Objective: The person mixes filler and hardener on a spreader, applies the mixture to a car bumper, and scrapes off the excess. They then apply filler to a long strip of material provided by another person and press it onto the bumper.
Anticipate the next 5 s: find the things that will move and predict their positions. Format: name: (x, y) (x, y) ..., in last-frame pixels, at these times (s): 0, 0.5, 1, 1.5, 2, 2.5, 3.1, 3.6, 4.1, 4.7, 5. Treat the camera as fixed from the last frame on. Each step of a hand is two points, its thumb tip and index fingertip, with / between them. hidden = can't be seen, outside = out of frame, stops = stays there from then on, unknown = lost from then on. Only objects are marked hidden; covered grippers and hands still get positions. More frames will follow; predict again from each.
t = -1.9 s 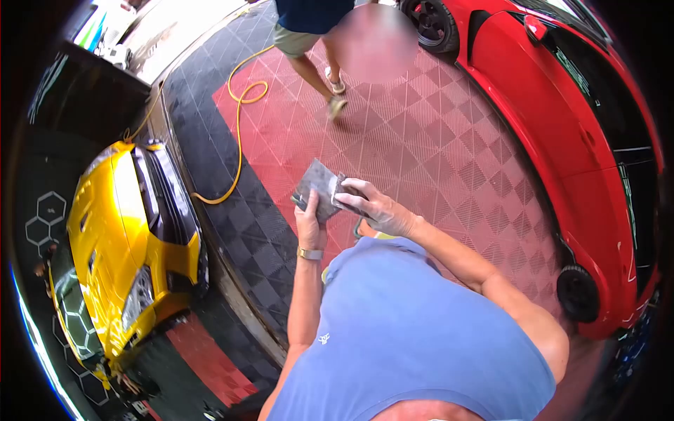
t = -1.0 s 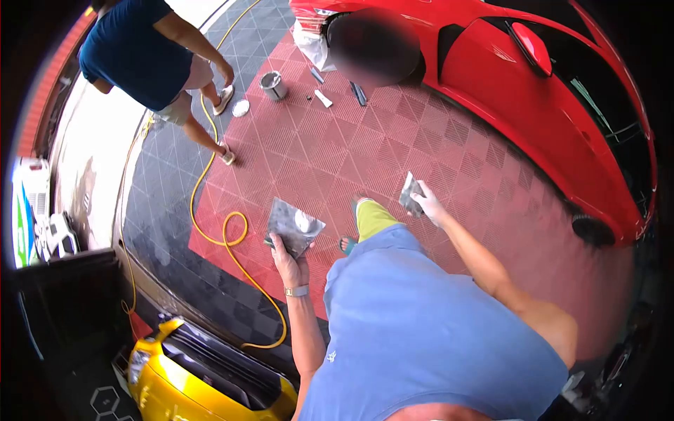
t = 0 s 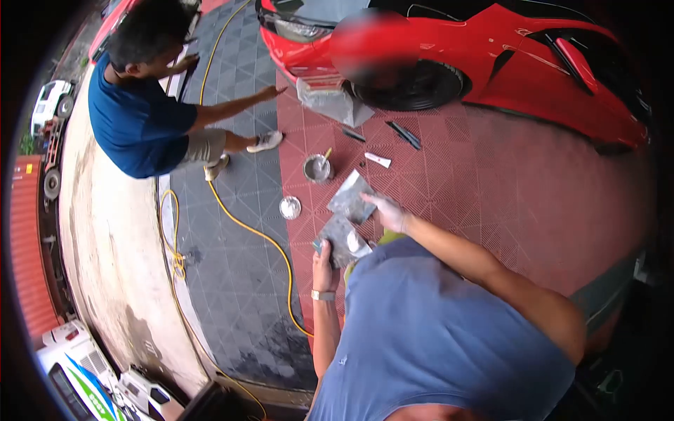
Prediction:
metal spreader with teal grip: (342, 241) (316, 186) (319, 162) (332, 160) (322, 160) (316, 145) (320, 146) (322, 149) stops
metal spreader with black grip: (352, 197) (312, 156) (317, 138) (336, 141) (319, 141) (311, 131) (315, 131) (317, 134) (322, 133) stops
white hardener tube: (378, 160) (378, 160) (378, 160) (378, 160) (371, 158) (371, 153) (347, 141) stops
left hand: (324, 239)/(333, 231) (300, 183)/(308, 180) (309, 161)/(314, 159) (324, 156)/(326, 155) (314, 156)/(315, 155) (308, 143)/(310, 143) (314, 145)/(317, 145) (317, 146)/(322, 148) (322, 145)/(327, 147) stops
right hand: (363, 193)/(353, 192) (319, 154)/(311, 157) (323, 140)/(319, 140) (370, 136)/(368, 135) (369, 158)/(369, 156) (364, 151)/(365, 147) (336, 138)/(334, 137) (335, 142)/(331, 137) stops

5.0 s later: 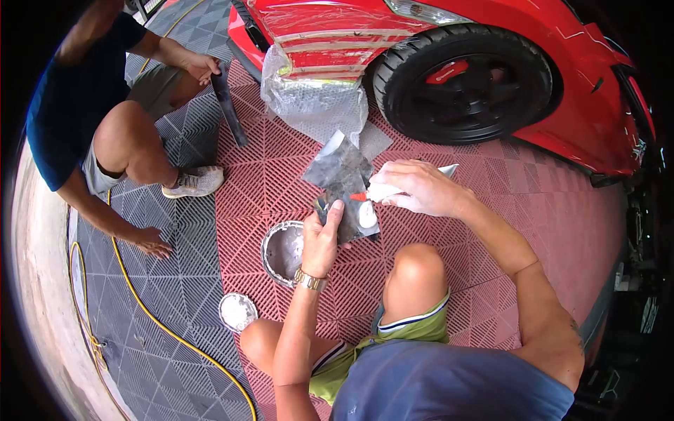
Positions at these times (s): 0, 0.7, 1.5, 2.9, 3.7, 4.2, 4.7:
metal spreader with teal grip: (351, 216) (352, 218) (355, 219) (335, 223) (376, 239) (375, 244) (388, 234)
metal spreader with black grip: (337, 163) (338, 171) (343, 168) (322, 176) (407, 206) (404, 260) (451, 273)
white hardener tube: (390, 191) (380, 196) (405, 192) (392, 216) stops
left hand: (337, 202)/(347, 212) (336, 202)/(347, 214) (334, 202)/(348, 214) (307, 219)/(309, 215) (364, 209)/(368, 225) (367, 219)/(368, 232) (372, 207)/(384, 216)
right hand: (389, 201)/(380, 183) (379, 212)/(369, 188) (397, 194)/(383, 178) (378, 222)/(372, 214) (427, 232)/(406, 213) (415, 277)/(392, 264) (449, 290)/(452, 262)

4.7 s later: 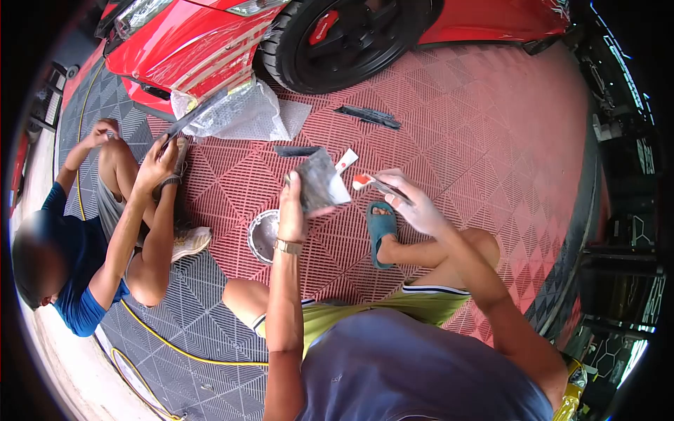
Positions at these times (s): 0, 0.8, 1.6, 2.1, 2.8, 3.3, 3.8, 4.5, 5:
metal spreader with teal grip: (319, 183) (345, 239) (315, 233) (323, 228) (351, 221) (344, 226) (332, 224) (343, 225) (335, 232)
metal spreader with black grip: (381, 186) (380, 204) (339, 238) (362, 223) (396, 204) (373, 228) (386, 235) (380, 225) (376, 218)
left hand: (294, 172)/(311, 171) (329, 234)/(340, 227) (298, 232)/(303, 227) (308, 224)/(315, 221) (335, 220)/(337, 214) (329, 224)/(330, 217) (311, 225)/(317, 218) (331, 223)/(336, 217) (320, 233)/(327, 223)
right hand: (389, 200)/(375, 178) (390, 200)/(382, 186) (366, 252)/(338, 243) (383, 231)/(356, 239) (410, 222)/(391, 217) (393, 239)/(371, 227) (405, 239)/(381, 243) (400, 237)/(376, 240) (399, 231)/(379, 222)

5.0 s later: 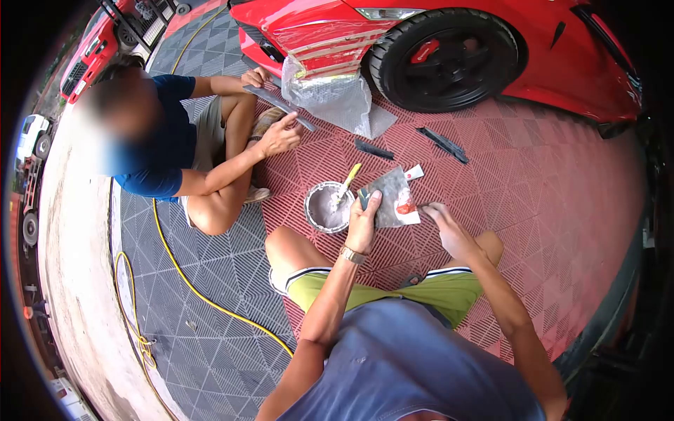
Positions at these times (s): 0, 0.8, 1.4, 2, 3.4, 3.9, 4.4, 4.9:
metal spreader with teal grip: (390, 199) (389, 205) (377, 195) (384, 189) (400, 188) (381, 187) stops
metal spreader with black grip: (425, 207) (416, 196) (421, 198) (414, 203) (425, 204) (428, 209) (412, 199) (427, 196)
left hand: (378, 194)/(386, 190) (377, 198)/(384, 199) (368, 190)/(375, 188) (368, 181)/(373, 177) (388, 182)/(393, 179) (366, 182)/(370, 180) (371, 180)/(377, 179) (368, 186)/(370, 181)
right hand: (441, 227)/(427, 210) (432, 215)/(412, 202) (435, 214)/(417, 196) (425, 217)/(409, 201) (434, 222)/(427, 199) (444, 223)/(423, 211) (428, 216)/(407, 207) (439, 211)/(426, 193)

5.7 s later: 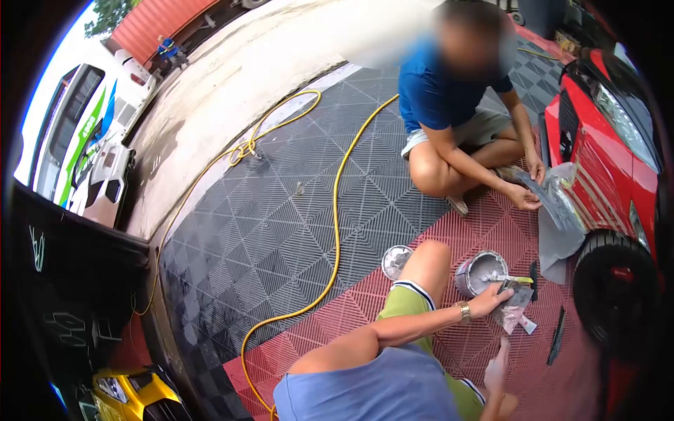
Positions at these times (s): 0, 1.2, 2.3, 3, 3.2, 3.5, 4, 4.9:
metal spreader with teal grip: (512, 305) (525, 302) (535, 316) (531, 315) (526, 320) (532, 309) (532, 323) (524, 326)
metal spreader with black grip: hidden (529, 345) (533, 348) (528, 340) (537, 349) (524, 355) (546, 341) (533, 348)
left hand: (513, 290)/(513, 292) (524, 288)/(525, 292) (537, 299)/(538, 302) (533, 301)/(535, 302) (529, 306)/(529, 310) (534, 293)/(533, 297) (537, 311)/(536, 313) (525, 316)/(524, 319)
right hand: (496, 353)/(504, 333) (520, 364)/(528, 344) (525, 364)/(536, 346) (518, 354)/(533, 336) (526, 371)/(539, 346) (516, 372)/(520, 352) (533, 363)/(544, 339) (521, 369)/(528, 347)

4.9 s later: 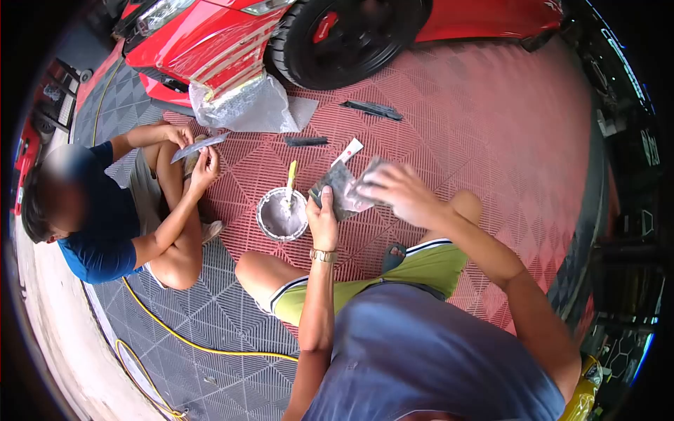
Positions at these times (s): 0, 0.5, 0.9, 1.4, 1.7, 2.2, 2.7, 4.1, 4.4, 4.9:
metal spreader with teal grip: (339, 191) (338, 187) (351, 190) (356, 184) (243, 235) (254, 228) (377, 147) (262, 148) (267, 145) (253, 198)
metal spreader with black grip: (370, 181) (370, 187) (377, 179) (384, 186) (335, 168) (306, 168) (440, 159) (294, 142) (307, 149) (257, 185)
open filler can with yellow stick: (283, 214) (283, 214) (283, 214) (283, 214) (283, 214) (295, 219) (404, 173) (422, 136) (422, 136) hidden
left hand: (326, 192)/(331, 189) (328, 186)/(330, 181) (339, 185)/(345, 185) (338, 181)/(341, 173) (231, 244)/(235, 225) (248, 235)/(252, 224) (363, 147)/(372, 145) (256, 152)/(256, 143) (253, 146)/(249, 137) (241, 199)/(246, 195)
right hand: (394, 196)/(365, 190) (392, 201)/(369, 187) (394, 195)/(369, 192) (396, 200)/(379, 185) (340, 168)/(328, 171) (311, 174)/(298, 180) (441, 164)/(425, 158) (314, 159)/(289, 142) (324, 151)/(302, 148) (273, 176)/(254, 186)

